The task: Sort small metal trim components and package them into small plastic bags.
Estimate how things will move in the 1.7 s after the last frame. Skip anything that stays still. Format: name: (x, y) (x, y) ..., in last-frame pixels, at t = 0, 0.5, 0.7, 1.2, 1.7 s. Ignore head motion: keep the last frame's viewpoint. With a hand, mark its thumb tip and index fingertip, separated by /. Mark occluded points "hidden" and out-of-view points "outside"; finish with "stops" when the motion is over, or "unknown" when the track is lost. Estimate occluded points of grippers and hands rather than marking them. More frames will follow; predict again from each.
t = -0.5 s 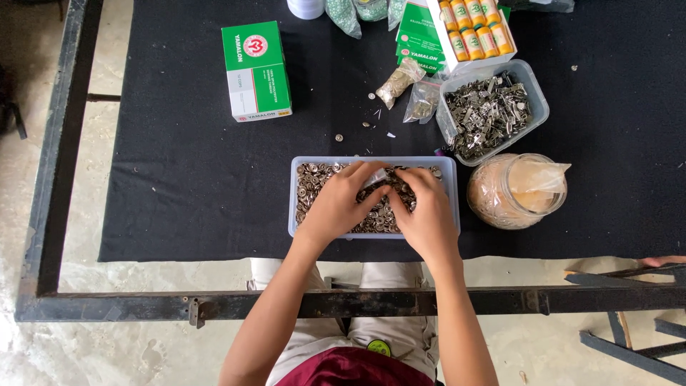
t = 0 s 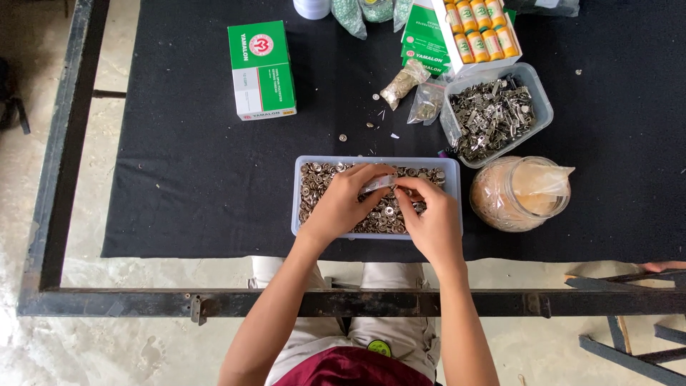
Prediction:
small clear plastic bag: (378, 183) (363, 171) (367, 179) (367, 185) (362, 169)
left hand: (386, 189)/(396, 170) (373, 178)/(379, 158) (373, 188)/(380, 165) (375, 190)/(384, 170) (368, 177)/(377, 152)
right hand: (398, 191)/(393, 182) (400, 190)/(389, 175) (384, 201)/(388, 183) (392, 193)/(387, 187) (370, 204)/(370, 187)

